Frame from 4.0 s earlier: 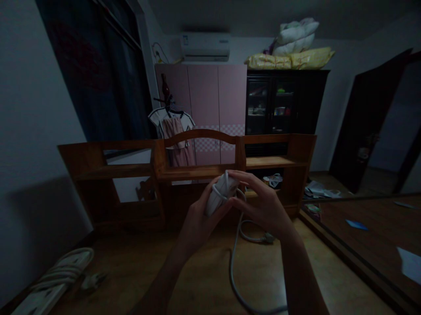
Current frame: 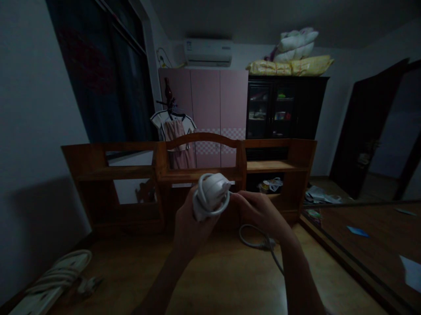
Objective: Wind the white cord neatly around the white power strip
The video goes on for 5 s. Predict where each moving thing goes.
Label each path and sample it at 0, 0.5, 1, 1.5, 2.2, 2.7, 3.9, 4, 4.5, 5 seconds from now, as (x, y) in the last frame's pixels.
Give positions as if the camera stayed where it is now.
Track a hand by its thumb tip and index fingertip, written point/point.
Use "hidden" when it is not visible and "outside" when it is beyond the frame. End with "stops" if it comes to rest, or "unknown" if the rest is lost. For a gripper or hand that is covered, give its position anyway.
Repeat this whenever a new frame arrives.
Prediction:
white power strip with cord: (210, 198) (199, 207) (200, 209) (199, 210) (199, 206) (216, 216) (228, 229) (231, 233) (256, 264) (228, 203)
left hand: (221, 206)/(207, 186) (213, 197)/(206, 189) (213, 198)/(208, 193) (211, 198)/(208, 196) (209, 193)/(201, 186) (227, 215)/(222, 193) (229, 228)/(251, 216) (232, 230)/(254, 219) (255, 260)/(278, 248) (229, 217)/(220, 186)
right hand: (237, 197)/(238, 209) (236, 200)/(233, 204) (238, 199)/(234, 201) (241, 199)/(237, 199) (231, 214)/(226, 211) (237, 214)/(234, 214) (251, 246)/(267, 232) (254, 248)/(270, 233) (255, 195)/(270, 212) (242, 193)/(243, 207)

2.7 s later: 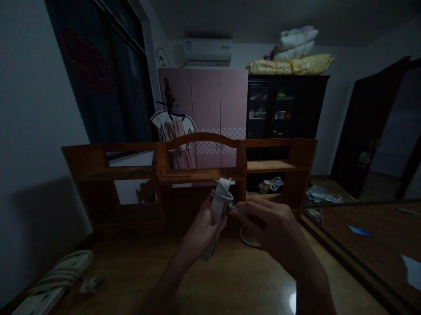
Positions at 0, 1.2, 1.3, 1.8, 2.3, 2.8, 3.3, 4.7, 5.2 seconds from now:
white power strip with cord: (216, 216) (228, 229) (232, 233) (256, 265) (229, 203) (188, 200) (189, 202) (218, 220) (236, 235)
left hand: (227, 215)/(222, 193) (229, 228)/(252, 217) (232, 230)/(254, 220) (255, 261)/(278, 249) (229, 218)/(220, 186) (201, 193)/(194, 189) (202, 195)/(197, 190) (213, 218)/(233, 200) (239, 232)/(249, 222)
right hand: (237, 215)/(234, 214) (251, 247)/(267, 232) (254, 249)/(271, 234) (255, 195)/(270, 213) (242, 194)/(243, 207) (234, 200)/(235, 205) (233, 201)/(226, 192) (231, 222)/(238, 216) (248, 235)/(258, 228)

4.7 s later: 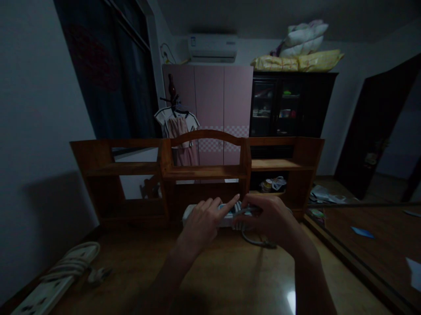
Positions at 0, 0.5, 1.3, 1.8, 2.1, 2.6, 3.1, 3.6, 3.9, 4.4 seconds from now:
white power strip with cord: (222, 216) (241, 232) (263, 261) (230, 199) (210, 204) (203, 201) (204, 200) (205, 199) (206, 199) (207, 202)
left hand: (217, 215)/(237, 198) (244, 229)/(254, 219) (257, 251)/(284, 241) (234, 212)/(224, 192) (221, 194)/(219, 197) (210, 188)/(214, 191) (209, 188)/(215, 193) (212, 189)/(216, 196) (213, 189)/(217, 195) (218, 200)/(215, 199)
right hand: (236, 219)/(243, 213) (255, 232)/(264, 226) (249, 189)/(256, 212) (238, 195)/(240, 211) (233, 194)/(234, 206) (230, 199)/(237, 206) (234, 198)/(242, 207) (235, 198)/(241, 207) (235, 198)/(242, 207) (239, 197)/(234, 195)

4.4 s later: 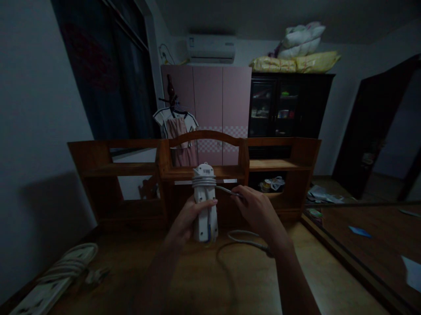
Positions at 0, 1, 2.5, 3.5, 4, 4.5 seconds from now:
white power strip with cord: (205, 202) (195, 190) (241, 237) (221, 190) (201, 201) (213, 194)
left hand: (215, 200)/(213, 199) (209, 191)/(203, 185) (241, 232)/(252, 225) (231, 206)/(224, 195) (210, 190)/(209, 195) (221, 202)/(209, 197)
right hand: (237, 197)/(231, 195) (242, 196)/(237, 195) (240, 202)/(250, 209) (243, 193)/(247, 207) (237, 198)/(234, 202) (234, 208)/(226, 206)

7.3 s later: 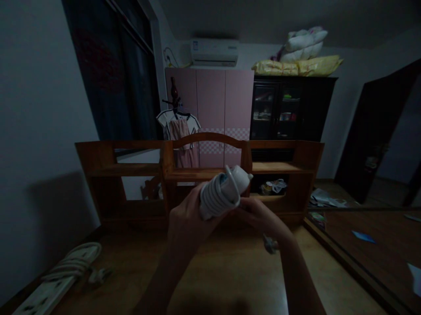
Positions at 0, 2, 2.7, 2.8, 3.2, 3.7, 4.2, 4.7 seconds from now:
white power strip with cord: (220, 194) (224, 211) (240, 229) (241, 236) (265, 287) (254, 218) (214, 201) (223, 208)
left hand: (225, 210)/(209, 184) (236, 217)/(226, 202) (237, 243)/(236, 229) (238, 252)/(238, 236) (259, 309)/(261, 280) (264, 255)/(245, 205) (215, 191)/(227, 203) (218, 193)/(236, 208)
right hand: (234, 209)/(234, 216) (239, 215)/(235, 223) (253, 235)/(256, 230) (256, 239)/(259, 232) (272, 268)/(267, 254) (262, 217)/(254, 208) (245, 224)/(240, 207) (245, 220)/(243, 206)

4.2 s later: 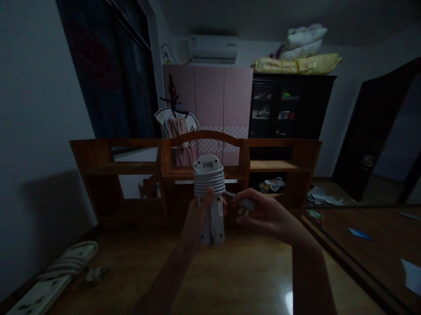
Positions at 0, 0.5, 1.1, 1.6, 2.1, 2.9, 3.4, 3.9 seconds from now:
white power strip with cord: (210, 199) (219, 206) (220, 207) (215, 203) (216, 205) (215, 202) (209, 200) (214, 196)
left hand: (211, 189)/(224, 201) (214, 191)/(233, 206) (218, 196)/(233, 206) (219, 194)/(223, 197) (198, 189)/(222, 194) (197, 191)/(220, 193) (189, 191)/(214, 188) (189, 201)/(206, 182)
right hand: (241, 221)/(235, 204) (240, 218)/(239, 204) (240, 222)/(239, 201) (232, 208)/(231, 195) (233, 210)/(234, 198) (236, 212)/(235, 192) (231, 197)/(226, 199) (212, 208)/(227, 186)

